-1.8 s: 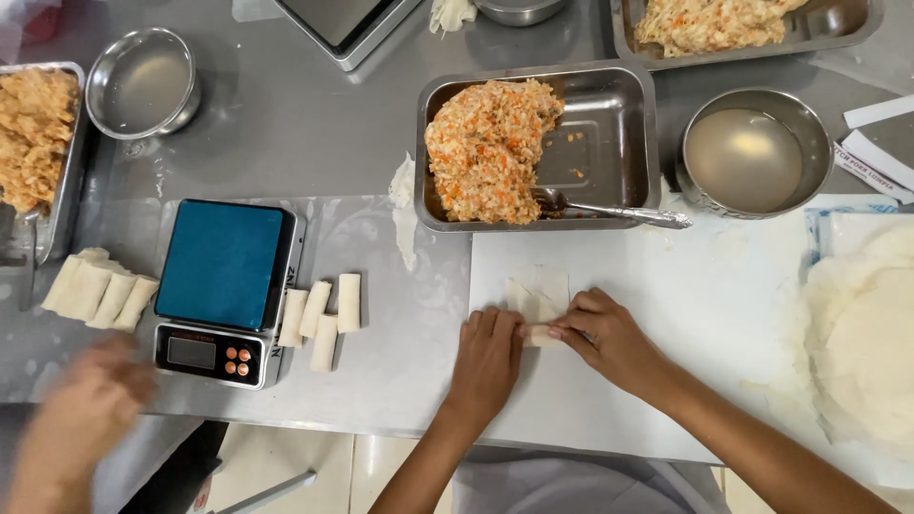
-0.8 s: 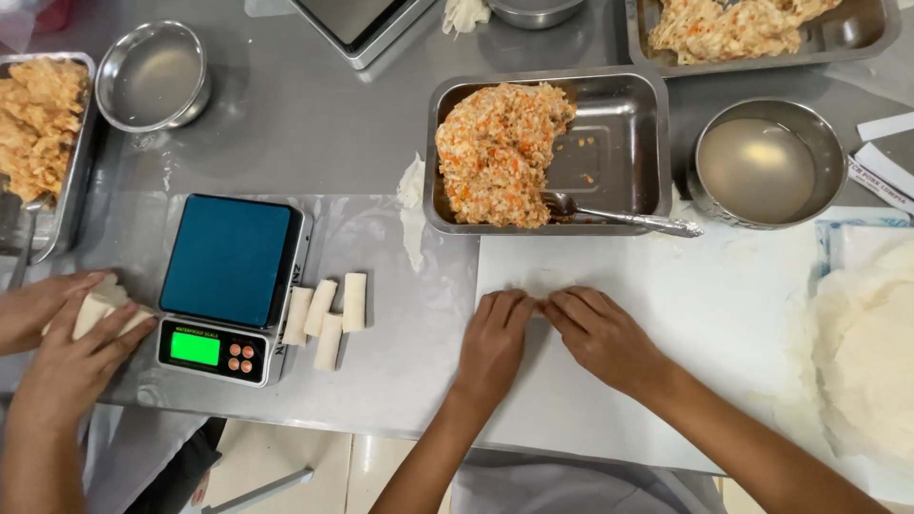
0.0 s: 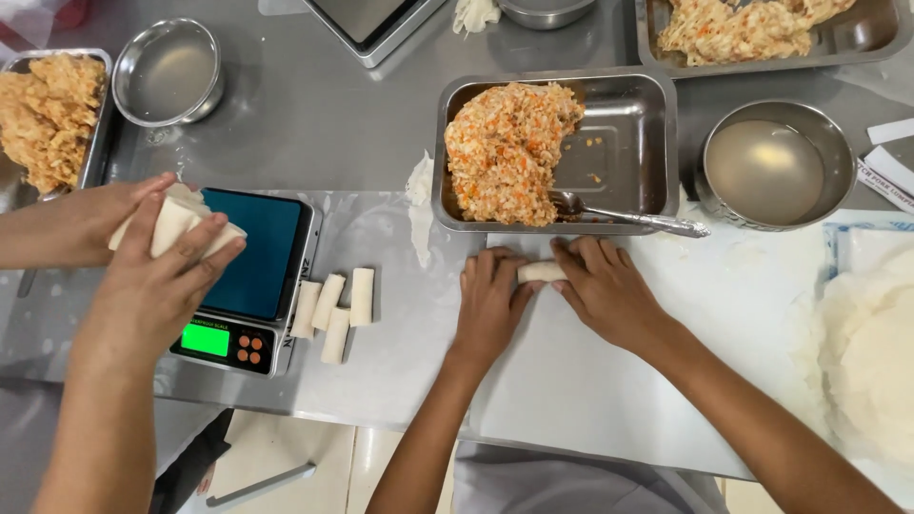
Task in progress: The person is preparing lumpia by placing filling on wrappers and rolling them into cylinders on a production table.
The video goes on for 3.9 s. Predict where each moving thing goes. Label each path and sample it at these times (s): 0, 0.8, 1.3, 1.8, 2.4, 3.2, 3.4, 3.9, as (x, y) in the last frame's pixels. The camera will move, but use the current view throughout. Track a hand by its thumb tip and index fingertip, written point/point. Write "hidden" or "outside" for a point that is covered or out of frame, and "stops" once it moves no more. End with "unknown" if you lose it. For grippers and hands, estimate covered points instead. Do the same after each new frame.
rolled lumpia: (541, 271) (418, 294) (333, 310) stops
lumpia wrapper / roll: hidden hidden hidden (663, 364) (518, 319) (558, 334) stops
left hand: (538, 284)/(526, 265) (390, 317)/(356, 281) (542, 342)/(536, 311) (620, 371)/(614, 334) (481, 308)/(497, 300) (577, 409)/(549, 340) (551, 434)/(535, 400) (546, 392)/(498, 328)
right hand: (555, 289)/(550, 254) (513, 376)/(496, 345) (826, 368)/(831, 358) (810, 371)/(739, 336) (594, 421)/(610, 384) (721, 249)/(754, 200) (708, 202)/(718, 194) (503, 382)/(486, 300)

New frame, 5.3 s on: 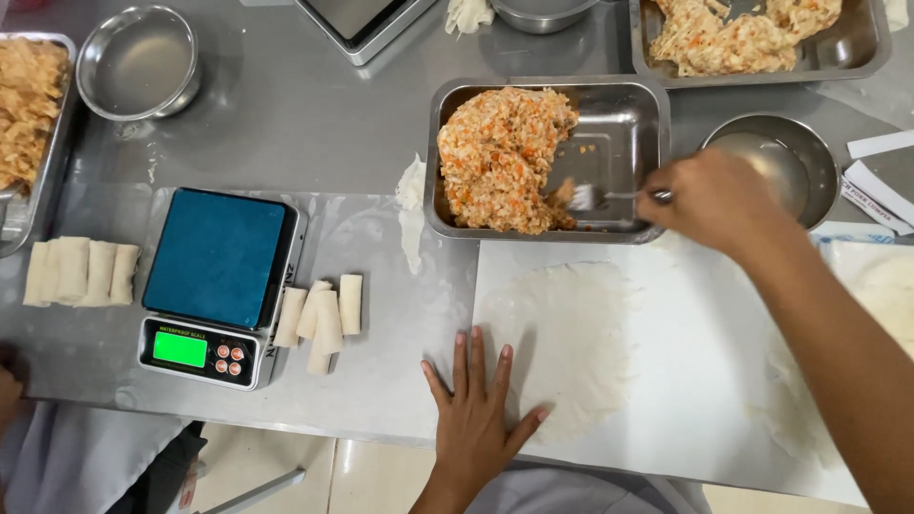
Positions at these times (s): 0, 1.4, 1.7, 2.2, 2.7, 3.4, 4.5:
metal fork: (636, 196) (651, 408) (621, 408) (678, 238) (634, 214) (630, 201) (619, 201)
portion of orange-flecked filling: (563, 193) (548, 404) (547, 403) (553, 404) (553, 404) (553, 404) (555, 376)
left hand: (549, 409)/(509, 346) (539, 438)/(519, 382) (539, 437)/(524, 384) (540, 439)/(524, 387) (511, 432)/(516, 438) (503, 408)/(516, 411) (494, 372)/(515, 363)
right hand: (642, 201)/(655, 205) (659, 418)/(677, 427) (637, 412)/(660, 419) (680, 256)/(713, 276) (654, 217)/(694, 244) (661, 205)/(639, 201) (608, 385)/(591, 367)

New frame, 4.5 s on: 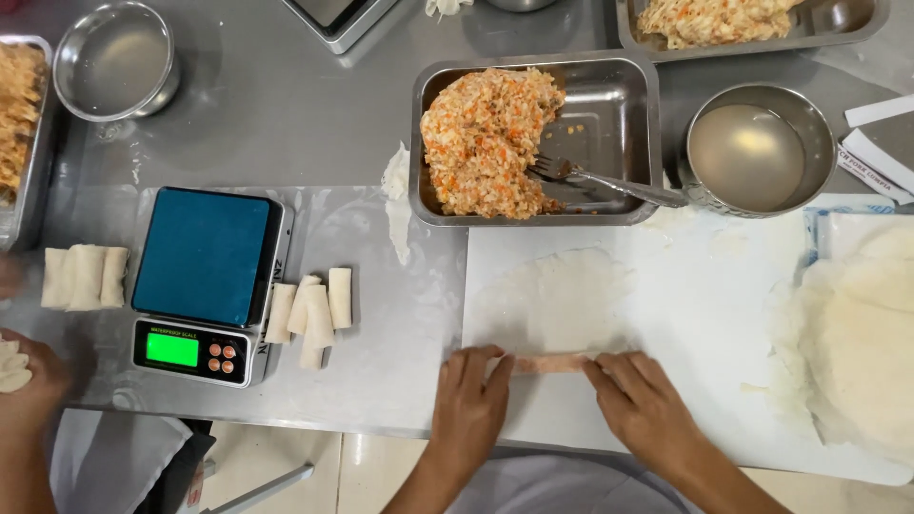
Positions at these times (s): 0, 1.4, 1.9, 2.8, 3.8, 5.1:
lumpia wrapper / roll: (550, 326) (529, 320) (527, 321) (553, 313) (552, 319) (549, 293)
left hand: (488, 362)/(507, 352) (491, 384)/(515, 351) (470, 372)/(483, 363) (553, 373)/(549, 368) (568, 368)/(554, 346) (525, 305)/(524, 307)
right hand: (603, 371)/(585, 353) (573, 287)/(564, 279) (565, 371)/(540, 360) (659, 279)/(687, 198) (540, 323)/(519, 250) (563, 317)/(555, 312)

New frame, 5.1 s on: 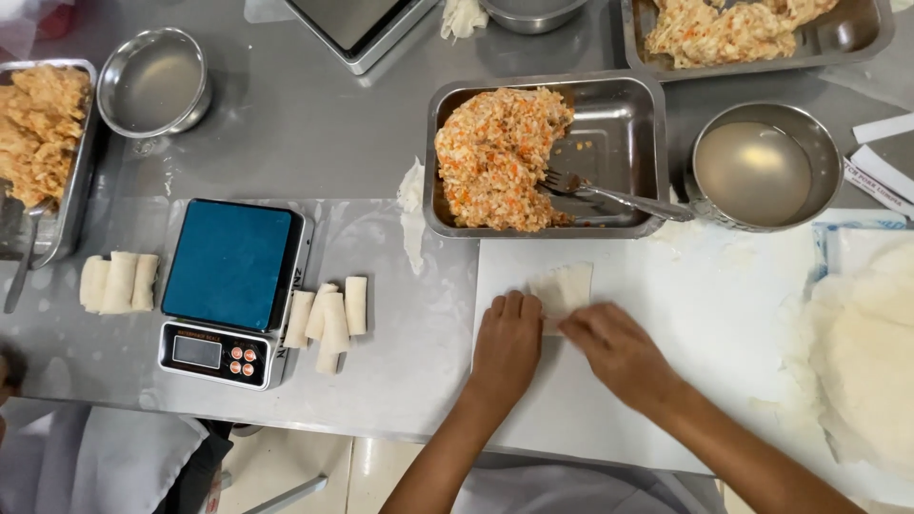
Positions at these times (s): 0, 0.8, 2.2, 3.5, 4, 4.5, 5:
lumpia wrapper / roll: (558, 303) (554, 294) (357, 338) (295, 335) stops
thin lumpia wrapper: hidden hidden hidden outside (688, 403) (701, 343) (582, 343)
left hand: (535, 314)/(534, 316) (535, 289)/(540, 289) (371, 339)/(332, 307) (669, 394)/(663, 328) (627, 343)/(650, 336) (656, 359)/(676, 355) (525, 384)/(535, 372)
right hand: (573, 326)/(564, 322) (570, 305)/(557, 297) (496, 355)/(477, 332) outside (695, 438)/(700, 355) unknown

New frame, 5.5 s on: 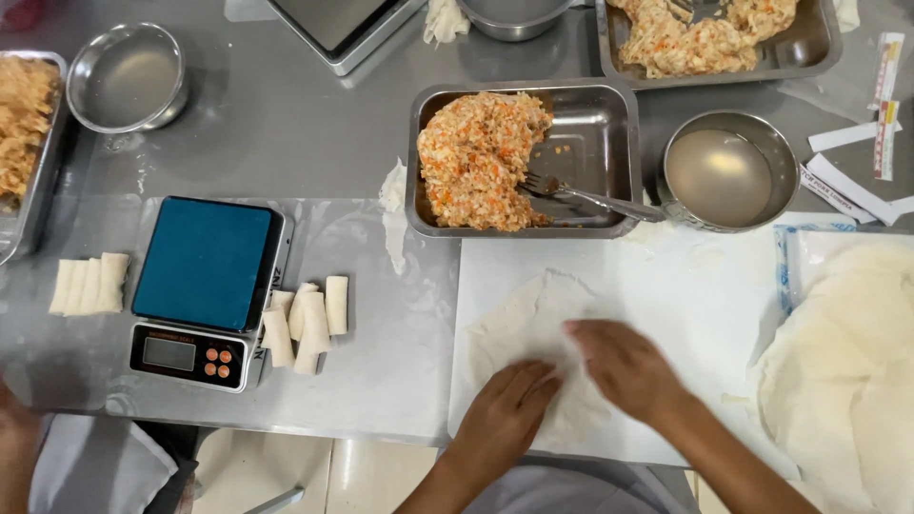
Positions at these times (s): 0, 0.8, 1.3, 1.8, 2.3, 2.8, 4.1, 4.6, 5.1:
metal fork: (593, 198) (593, 198) (593, 198) (593, 198) (593, 198) (593, 198) (593, 198) (587, 143) (592, 189)
left hand: (539, 392)/(553, 377) (557, 441)/(539, 416) (535, 441)/(531, 447) (561, 411)/(519, 329) (564, 423)/(519, 330) (566, 432)/(523, 330) (548, 398)/(484, 322) (545, 408)/(498, 330) (512, 408)/(496, 361)
right hand: (594, 346)/(575, 325) (670, 256)/(691, 202) (662, 312)/(709, 223) (597, 392)/(592, 318) (587, 403)/(594, 317) (676, 285)/(697, 219) (551, 268)/(551, 239) (613, 160)/(625, 162) (606, 187)/(610, 193)

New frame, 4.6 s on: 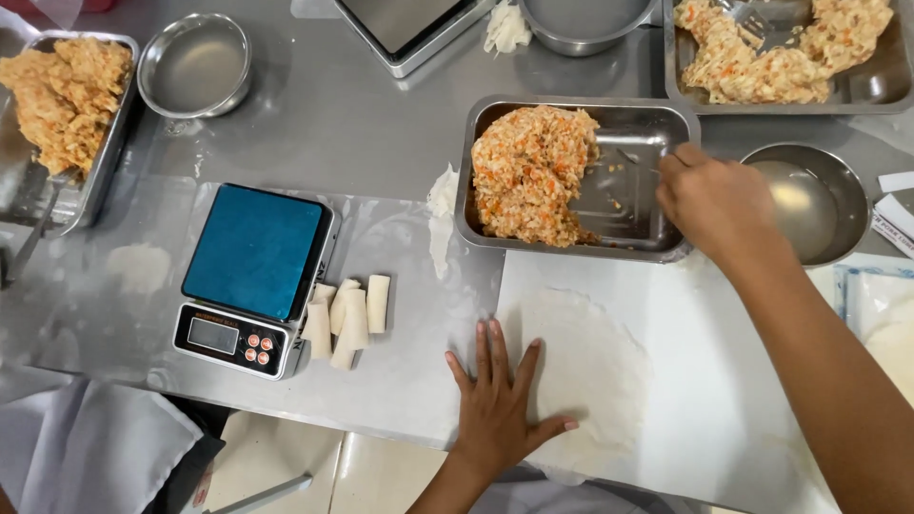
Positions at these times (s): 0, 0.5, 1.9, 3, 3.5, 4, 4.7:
thin lumpia wrapper: (574, 378) (574, 378) (574, 378) (576, 349) (571, 355) (564, 347) (543, 348)
metal fork: (646, 160) (646, 207) (622, 410) (647, 237) stops
portion of orange-flecked filling: hidden (603, 200) (577, 427) hidden (570, 399) (562, 388) hidden
left hand: (578, 424)/(537, 340) (545, 420)/(531, 371) (563, 457)/(530, 411) (533, 353)/(545, 326) (528, 412)/(534, 386) (518, 419)/(536, 384) (492, 409)/(501, 400)
right hand: (671, 179)/(683, 183) (660, 206)/(663, 213) (648, 414)/(657, 419) (565, 407)/(553, 382) (623, 402)/(609, 387) (625, 411)/(595, 374) (579, 400)/(558, 385)

